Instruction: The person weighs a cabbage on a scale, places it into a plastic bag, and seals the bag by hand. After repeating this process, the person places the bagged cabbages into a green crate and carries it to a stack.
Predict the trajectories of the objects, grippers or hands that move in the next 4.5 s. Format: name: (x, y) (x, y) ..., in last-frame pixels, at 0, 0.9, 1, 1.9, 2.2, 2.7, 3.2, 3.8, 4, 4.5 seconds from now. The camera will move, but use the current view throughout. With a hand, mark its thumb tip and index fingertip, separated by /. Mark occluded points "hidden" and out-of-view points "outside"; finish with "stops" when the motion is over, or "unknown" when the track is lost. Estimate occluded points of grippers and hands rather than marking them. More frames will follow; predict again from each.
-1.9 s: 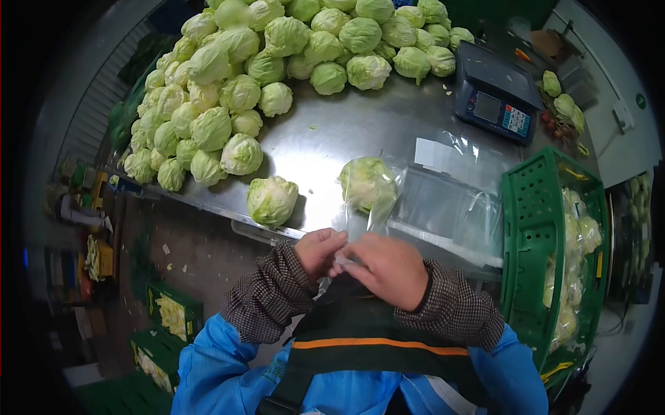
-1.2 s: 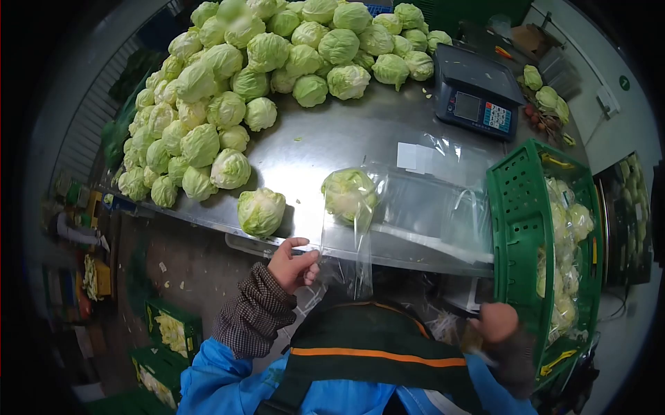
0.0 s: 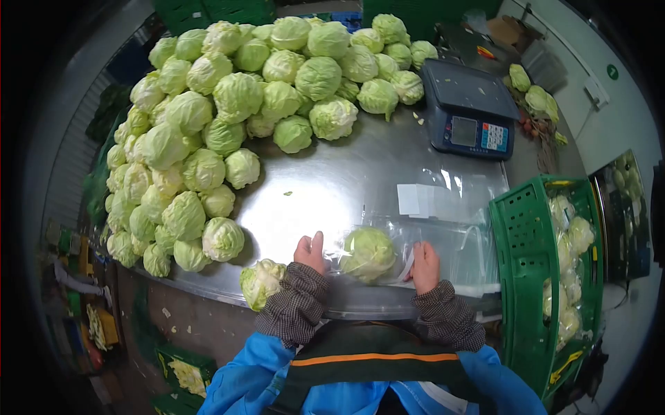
green cabbage: (368, 253) (581, 274) (584, 302) hidden hidden hidden hidden hidden hidden hidden
clear plastic bag: (368, 254) (594, 288) (592, 305) hidden hidden hidden hidden hidden hidden hidden
green cabbage: (222, 240) (222, 240) (222, 240) (222, 240) (225, 238) (293, 212) (479, 119) (466, 85) (464, 86) (477, 108)
clear plastic bag: hidden hidden hidden hidden hidden hidden hidden hidden (432, 221) (436, 239)
left hand: (319, 235)/(319, 247) (592, 241)/(580, 263) (594, 274)/(568, 293) (236, 229)/(232, 223) (201, 248)/(212, 248) (259, 233)/(252, 227) (309, 227)/(300, 220) (381, 224)/(378, 220) (387, 228)/(384, 223) (405, 257)/(409, 243)
right hand: (414, 247)/(410, 255) (605, 315)/(605, 297) (609, 317)/(596, 317) (482, 249)/(484, 236) (233, 225)/(247, 200) (298, 186)/(291, 187) (495, 103)/(496, 106) (484, 63)/(501, 78) (467, 68)/(487, 79) (505, 101)/(485, 95)

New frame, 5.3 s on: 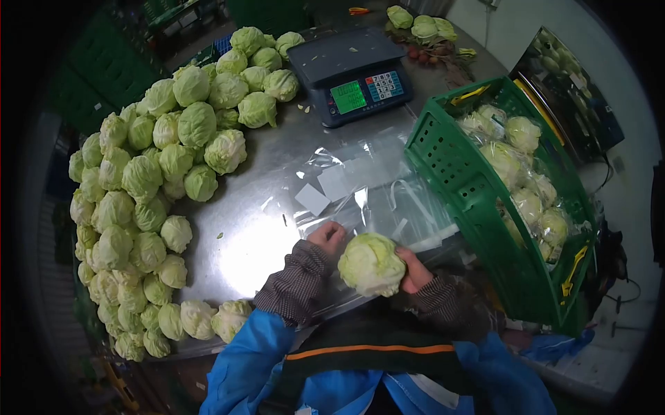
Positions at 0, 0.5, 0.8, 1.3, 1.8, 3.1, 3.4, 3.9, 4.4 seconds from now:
green cabbage: (371, 265) (339, 233) (328, 226) (320, 264) stops
clear plastic bag: (359, 223) (341, 230) (325, 232) (337, 278) (332, 284) (325, 299) (331, 313) (333, 315) (334, 304)
white bag seal strip: hidden hidden hidden (378, 322) (380, 320) (352, 350) (366, 362) (397, 346) (489, 379)
left hand: (343, 234)/(344, 236) (310, 240)/(313, 240) (284, 219)/(288, 221) (284, 298)/(294, 295) (342, 323)/(346, 331) (335, 346)/(339, 349) (346, 348)/(350, 352) (342, 359)/(346, 361) (330, 362)/(335, 366)
right hand: (395, 247)/(377, 242) (376, 231)/(389, 215) (358, 232)/(365, 239) (377, 311)/(388, 313) (380, 325)/(385, 326) (353, 365)/(353, 360) (374, 370)/(377, 364) (366, 379)/(360, 373) (549, 392)/(546, 391)

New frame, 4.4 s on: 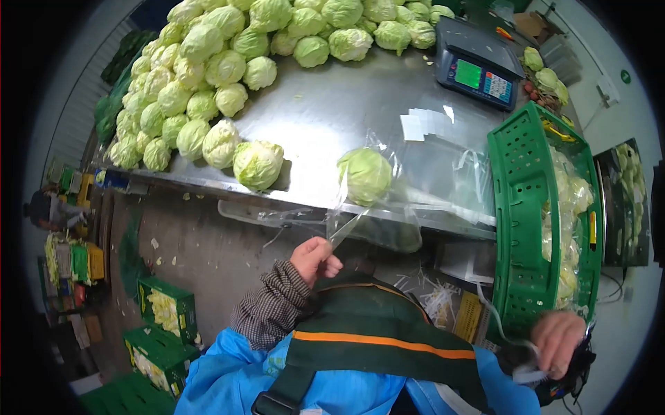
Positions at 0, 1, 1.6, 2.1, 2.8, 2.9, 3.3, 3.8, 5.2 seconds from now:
green cabbage: (365, 175) (370, 163) (336, 181) (404, 105) (482, 306) (480, 305) outside stops
clear plastic bag: (369, 195) (367, 137) (349, 160) (483, 117) (520, 319) (520, 318) outside stops
green crate of bagged cabbages: (545, 223) (545, 223) (545, 223) (545, 223) (545, 223) (545, 223) (538, 247) (535, 270) (269, 403)
left hand: (329, 243)/(329, 251) (293, 106)/(295, 110) (331, 149)/(324, 150) (401, 62)/(428, 81) (525, 307)/(516, 288) (533, 307)/(531, 286) (553, 130)/(555, 122) (578, 158)/(575, 156) outside
right hand: (558, 373)/(555, 370) (423, 97)/(420, 108) (381, 157)/(384, 160) (562, 180)/(532, 141) (542, 313)/(531, 325) (537, 314)/(530, 324) (561, 341)/(564, 345) (548, 354)/(544, 354) (211, 372)/(213, 366)

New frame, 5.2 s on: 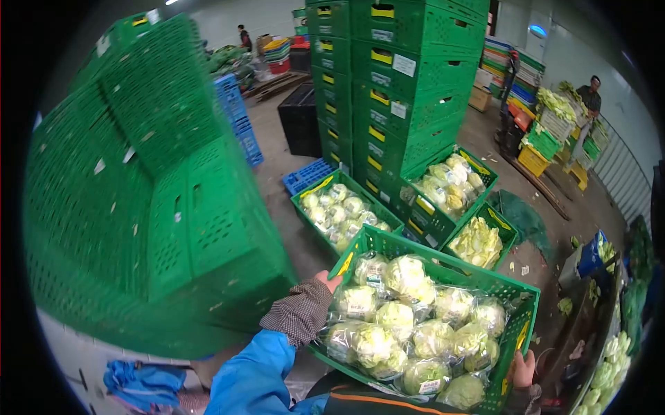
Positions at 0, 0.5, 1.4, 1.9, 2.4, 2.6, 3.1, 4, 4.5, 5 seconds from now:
green crate of bagged cabbages: (418, 327) (380, 230) (339, 204) (344, 209) (363, 196) (346, 207) (347, 188) (344, 191) (350, 197) (337, 181)
left hand: (341, 277)/(329, 277) (320, 193)/(315, 196) (304, 163)/(300, 164) (310, 164)/(305, 163) (307, 172)/(302, 159) (307, 187)/(295, 186) (309, 181)/(302, 186) (350, 224)/(337, 221) (386, 279)/(382, 281) (377, 339)/(368, 353)
right hand: (519, 351)/(519, 354) (448, 239)/(449, 242) (373, 211)/(376, 212) (378, 216)/(380, 217) (375, 220)/(376, 224) (376, 221)/(377, 224) (380, 218)/(382, 218) (391, 217)/(391, 217) (390, 214)/(390, 215) (352, 199)/(356, 204)

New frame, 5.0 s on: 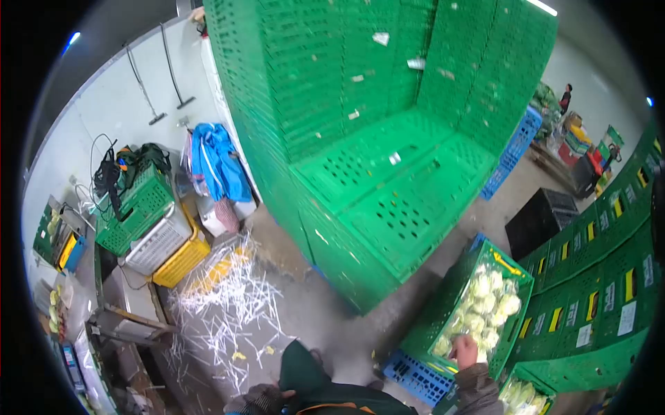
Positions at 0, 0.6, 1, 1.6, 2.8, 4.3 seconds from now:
empty green folding crate: (395, 187) (402, 169) (385, 162) (146, 309) (76, 313) (79, 300)
left hand: (293, 393)/(280, 383) (283, 398)/(281, 401) (312, 407)/(311, 410) (193, 410)/(195, 408) (72, 336)/(69, 330) (72, 324)/(73, 321)
right hand: (459, 338)/(455, 344) (417, 160)/(404, 150) (422, 160)/(410, 143) (152, 301)/(146, 264) (75, 312)/(71, 299) (76, 311)/(77, 304)

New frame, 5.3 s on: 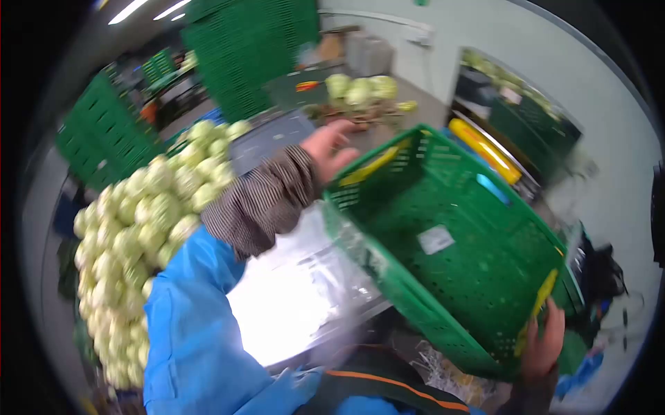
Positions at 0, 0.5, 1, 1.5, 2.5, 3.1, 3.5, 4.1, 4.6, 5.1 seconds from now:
green cabbage: (169, 300) (169, 300) (182, 360) (164, 319) (249, 155) (235, 154) (213, 260) (263, 333) (238, 321) (201, 332)
clear plastic bag: hidden hidden hidden hidden (279, 305) (279, 305) (268, 314) (268, 315) (255, 318) (230, 341)
empty green folding crate: (447, 244) (442, 278) stops
left hand: (357, 164)/(354, 135) (220, 382)/(217, 375) (154, 365)/(161, 363) (129, 323)/(136, 318) (230, 320)/(233, 316) (249, 333)/(247, 325) (254, 339)/(250, 327) (231, 326)/(234, 327) (211, 319)/(214, 319) (181, 320)/(184, 320)
right hand: (536, 323)/(548, 303) (308, 394)/(306, 385) (157, 356)/(159, 339) (136, 315)/(143, 300) (252, 127)/(287, 125) (230, 143)/(239, 143) (210, 244)/(214, 241) (254, 326)/(273, 319) (248, 313)/(261, 307) (223, 359)/(229, 366)

